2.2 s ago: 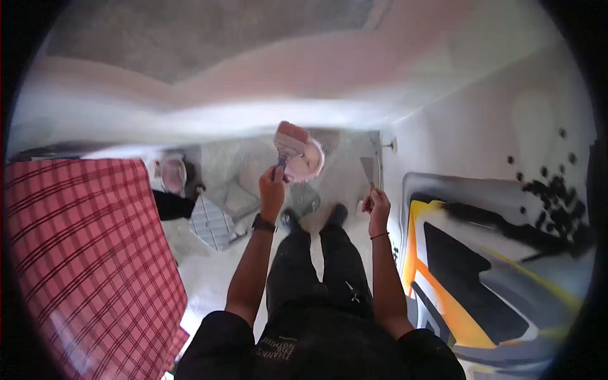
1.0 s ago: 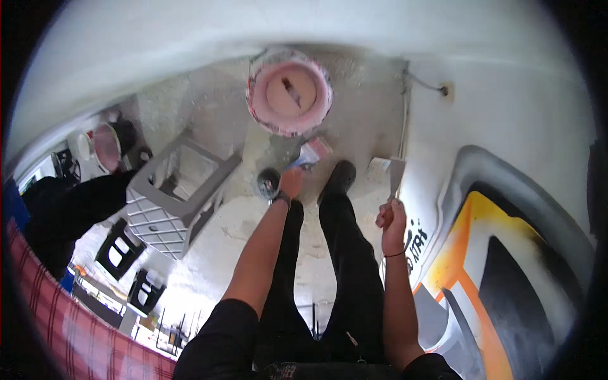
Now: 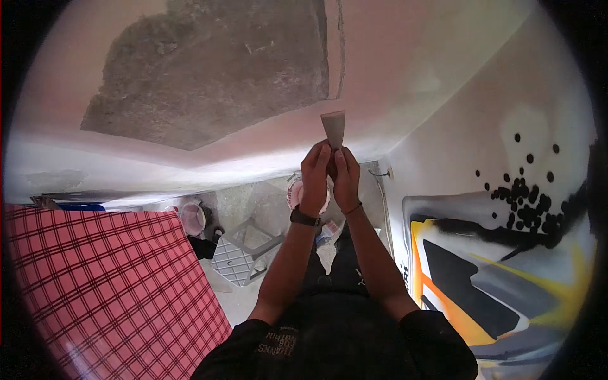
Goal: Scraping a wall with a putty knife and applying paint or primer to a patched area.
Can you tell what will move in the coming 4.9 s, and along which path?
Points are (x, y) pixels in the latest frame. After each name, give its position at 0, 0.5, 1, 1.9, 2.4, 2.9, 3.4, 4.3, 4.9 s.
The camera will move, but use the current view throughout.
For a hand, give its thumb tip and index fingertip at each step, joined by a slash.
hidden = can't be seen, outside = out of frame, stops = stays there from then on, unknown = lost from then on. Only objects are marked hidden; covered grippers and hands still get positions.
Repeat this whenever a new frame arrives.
metal putty knife: (334, 133) (334, 123) (340, 124) (346, 126) (344, 128) (340, 129) (341, 130) (351, 122) (342, 125)
left hand: (325, 148)/(333, 142) (330, 133)/(336, 139) (338, 132)/(342, 140) (342, 132)/(347, 141) (341, 134)/(344, 146) (339, 135)/(342, 145) (339, 135)/(342, 144) (350, 125)/(361, 133) (343, 128)/(353, 138)
right hand: (339, 152)/(330, 158) (338, 138)/(332, 141) (342, 140)/(336, 149) (346, 142)/(341, 152) (346, 142)/(343, 151) (344, 144)/(340, 155) (343, 145)/(339, 155) (353, 145)/(350, 133) (342, 151)/(342, 143)

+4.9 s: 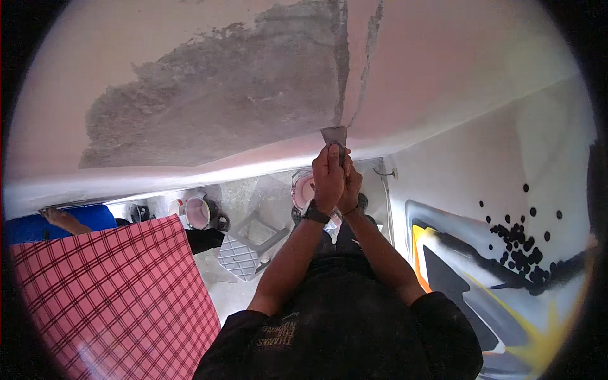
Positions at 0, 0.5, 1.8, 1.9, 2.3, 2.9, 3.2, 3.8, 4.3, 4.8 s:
metal putty knife: (335, 140) (337, 140) (341, 142) (338, 144) (344, 144) (353, 145) (355, 146) (351, 148) (345, 147) (336, 145)
left hand: (335, 145)/(347, 155) (337, 144)/(348, 157) (340, 147)/(348, 162) (339, 147)/(347, 162) (346, 146)/(355, 161) (351, 149)/(362, 164) (355, 151)/(364, 164) (352, 150)/(360, 165) (345, 150)/(353, 165) (336, 149)/(345, 163)
right hand: (335, 167)/(337, 156) (337, 166)/(336, 161) (340, 169)/(339, 169) (341, 168)/(340, 169) (344, 169)/(344, 173) (351, 171)/(352, 158) (354, 173)/(352, 164) (355, 172)/(350, 169) (344, 171)/(343, 174) (336, 171)/(336, 163)

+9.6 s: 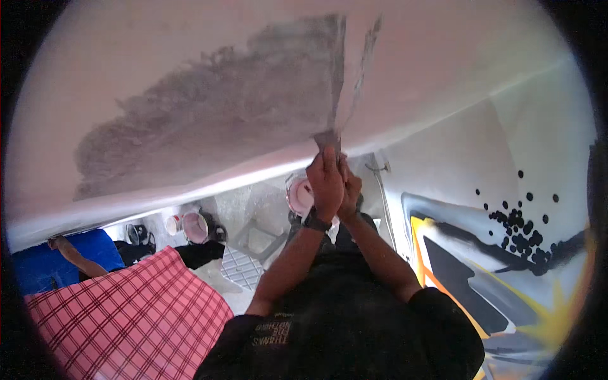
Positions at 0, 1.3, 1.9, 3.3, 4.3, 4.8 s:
metal putty knife: (328, 142) (336, 142) (338, 141) (340, 138) (340, 139) (333, 135)
left hand: (331, 148)/(343, 162) (337, 146)/(351, 159) (339, 146)/(352, 159) (344, 143)/(357, 159) (344, 141)/(358, 156) (339, 139)/(355, 155)
right hand: (332, 170)/(329, 166) (345, 170)/(340, 168) (346, 171)/(344, 173) (347, 169)/(344, 159) (347, 171)/(344, 170) (345, 169)/(343, 151)

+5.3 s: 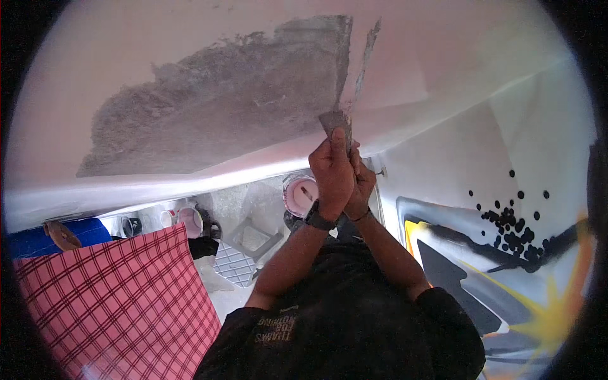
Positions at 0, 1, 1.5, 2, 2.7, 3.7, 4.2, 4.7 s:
metal putty knife: (336, 126) (342, 119) (334, 124) (335, 120) (342, 109) (347, 111) (359, 104) (364, 110)
left hand: (341, 129)/(358, 147) (347, 129)/(362, 149) (338, 128)/(353, 148) (339, 126)/(354, 149) (347, 119)/(363, 140) (357, 119)/(373, 144) (368, 111)/(385, 138) (376, 113)/(391, 141)
right hand: (344, 161)/(341, 149) (348, 163)/(351, 144) (338, 161)/(341, 144) (338, 159)/(340, 144) (348, 156)/(350, 137) (354, 160)/(358, 137) (368, 153)/(373, 127) (371, 158)/(375, 134)

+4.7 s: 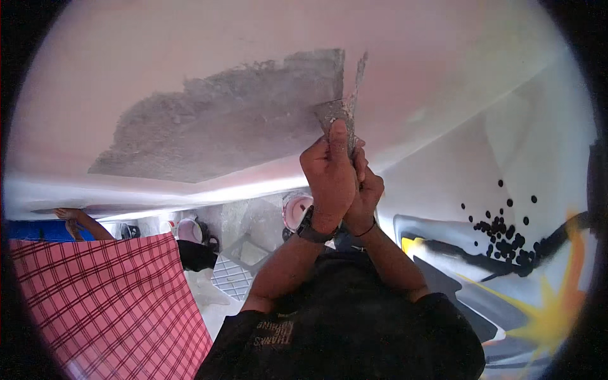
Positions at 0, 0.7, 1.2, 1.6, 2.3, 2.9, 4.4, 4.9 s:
metal putty knife: (335, 119) (338, 114) (333, 109) (345, 103) (359, 117) (374, 108) (384, 115) (383, 110)
left hand: (341, 119)/(361, 147) (345, 115)/(365, 146) (337, 110)/(356, 140) (346, 112)/(358, 132) (366, 121)/(355, 150) (381, 118)/(371, 145) (392, 116)/(381, 146) (387, 114)/(378, 144)
right hand: (346, 166)/(351, 143) (349, 164)/(355, 141) (349, 158)/(354, 136) (359, 157)/(351, 159) (365, 167)/(363, 175) (383, 164)/(376, 177) (394, 161)/(386, 177) (389, 163)/(379, 175)

